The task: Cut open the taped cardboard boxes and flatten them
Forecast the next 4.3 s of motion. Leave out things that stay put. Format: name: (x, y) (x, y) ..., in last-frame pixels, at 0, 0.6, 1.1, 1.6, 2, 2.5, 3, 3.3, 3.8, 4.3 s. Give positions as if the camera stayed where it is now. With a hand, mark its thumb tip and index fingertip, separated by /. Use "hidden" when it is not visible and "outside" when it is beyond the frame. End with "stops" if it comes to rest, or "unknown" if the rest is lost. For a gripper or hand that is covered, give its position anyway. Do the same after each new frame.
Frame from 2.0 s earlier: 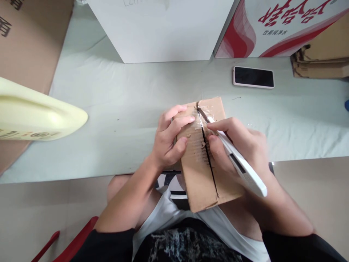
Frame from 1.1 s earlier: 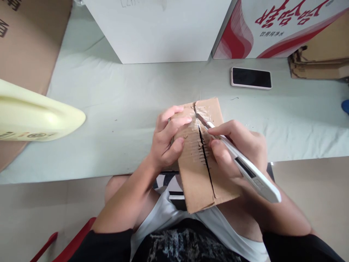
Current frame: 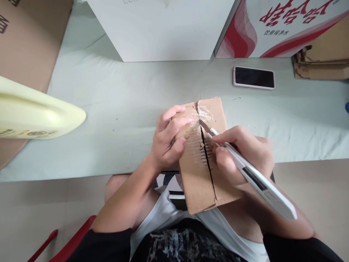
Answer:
small brown cardboard box: (206, 155) (205, 155) (205, 157) (206, 157) (207, 156) (213, 160) (205, 161) (206, 161) (212, 157) (205, 164)
white utility knife: (246, 170) (247, 174) (259, 186) (232, 118) (231, 114) stops
left hand: (184, 142)/(194, 121) (185, 142)/(193, 121) (184, 142)/(191, 121) (180, 141)/(190, 123) (181, 142)/(190, 122) (173, 142)/(192, 126) (169, 149)/(177, 136) (173, 147)/(180, 133) (177, 143)/(197, 114) (178, 145)/(204, 124)
right hand: (218, 148)/(216, 150) (219, 151)/(216, 152) (229, 162)/(227, 165) (231, 117)/(228, 105) (249, 139)/(227, 128) (304, 236)/(244, 179) (289, 217)/(234, 179) (281, 212)/(233, 179) (247, 189)/(234, 177) (220, 192)/(209, 182)

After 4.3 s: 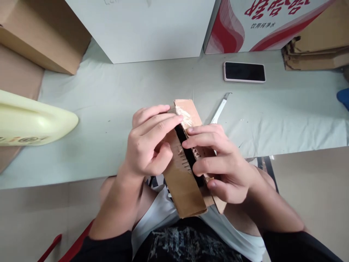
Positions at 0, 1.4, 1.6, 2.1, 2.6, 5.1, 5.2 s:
small brown cardboard box: (191, 160) (131, 123) (161, 114) (167, 124) (175, 97) hidden (192, 155)
right hand: (205, 187)/(196, 178) (197, 128)/(190, 140) (213, 133)/(204, 117) (210, 151)/(203, 122) (216, 112)/(226, 119) unknown

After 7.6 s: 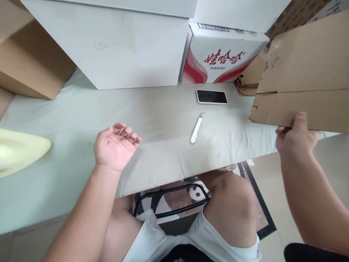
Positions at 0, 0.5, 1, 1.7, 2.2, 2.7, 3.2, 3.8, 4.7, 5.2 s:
small brown cardboard box: (305, 80) (257, 69) stops
small brown cardboard box: (30, 57) (30, 57) (30, 57) outside (43, 97) (121, 146) (135, 169) (154, 150) (139, 138) (171, 127)
left hand: (115, 125)/(120, 127) (123, 120)/(128, 125) (103, 128)/(107, 129) (65, 145)/(65, 147) outside (103, 121)/(92, 126) (105, 137)/(94, 103) (97, 130)/(95, 105) (101, 121)/(110, 110) unknown
right hand: (294, 117)/(307, 116) (271, 81)/(273, 80) (206, 102)/(206, 98) outside (85, 120)/(71, 129) (176, 179)/(166, 188) (162, 220)/(143, 193) (176, 165)/(179, 140) (189, 138)/(175, 127) (193, 141)/(207, 109)

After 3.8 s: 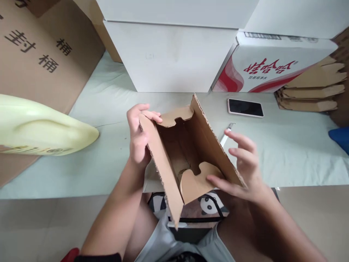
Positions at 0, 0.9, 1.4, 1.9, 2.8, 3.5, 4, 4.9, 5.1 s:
white utility knife: (225, 138) (225, 138) (225, 138) (225, 138) (228, 138) (281, 142) (280, 197) (263, 215) (264, 211)
small brown cardboard box: (188, 156) (166, 139) (196, 134) (191, 134) (194, 135) (198, 136) stops
left hand: (147, 131)/(147, 109) (145, 122)/(151, 112) unknown
right hand: (206, 176)/(218, 153) (223, 150)/(204, 135) (229, 155)/(249, 123) (219, 148)/(217, 120) (220, 141)/(220, 137) (276, 140)/(269, 126) (233, 179)/(221, 167) (219, 173)/(217, 170) (217, 171)/(218, 168)

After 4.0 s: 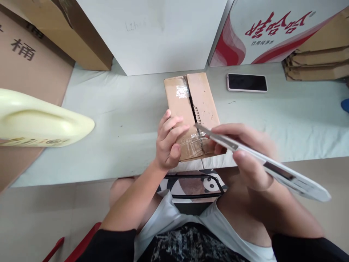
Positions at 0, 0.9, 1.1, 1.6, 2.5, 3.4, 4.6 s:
white utility knife: (264, 164) (252, 185) (254, 182) (259, 182) (274, 172) (278, 171) (212, 125)
small brown cardboard box: (192, 116) (192, 117) (192, 117) (192, 117) (192, 117) (193, 117) (182, 99)
left hand: (176, 145)/(189, 129) (178, 146)/(190, 130) (178, 146)/(190, 130) (177, 147)/(190, 129) (177, 148)/(190, 129) (177, 148)/(190, 130) (162, 132)/(155, 114)
right hand: (220, 152)/(210, 143) (209, 150)/(208, 147) (209, 149)/(209, 145) (209, 149)/(209, 147) (218, 149)/(215, 151) (222, 154)/(221, 158) (221, 123)/(216, 112)

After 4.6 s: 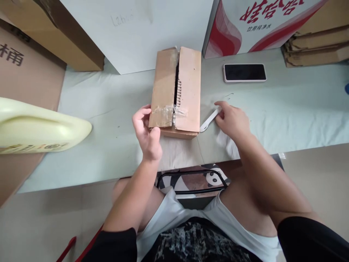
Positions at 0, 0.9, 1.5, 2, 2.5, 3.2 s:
small brown cardboard box: (176, 93) (187, 143) (190, 136) (191, 144) (187, 134) (178, 110)
left hand: (158, 130)/(150, 112) (144, 110)/(163, 121) unknown
right hand: (220, 117)/(214, 105) (239, 122)/(212, 116) (235, 100)/(225, 86) (228, 106)/(222, 93) (225, 99)/(226, 90) (206, 112)/(214, 103)

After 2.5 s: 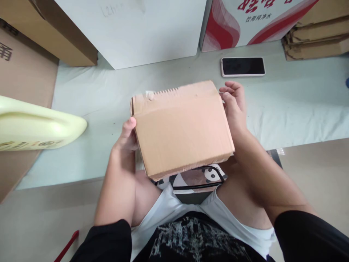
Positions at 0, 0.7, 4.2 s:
small brown cardboard box: (182, 131) (173, 106) outside
left hand: (127, 116)/(155, 114) (119, 101)/(142, 91) (130, 102)/(148, 106)
right hand: (221, 95)/(222, 86) (201, 109)/(210, 100) outside

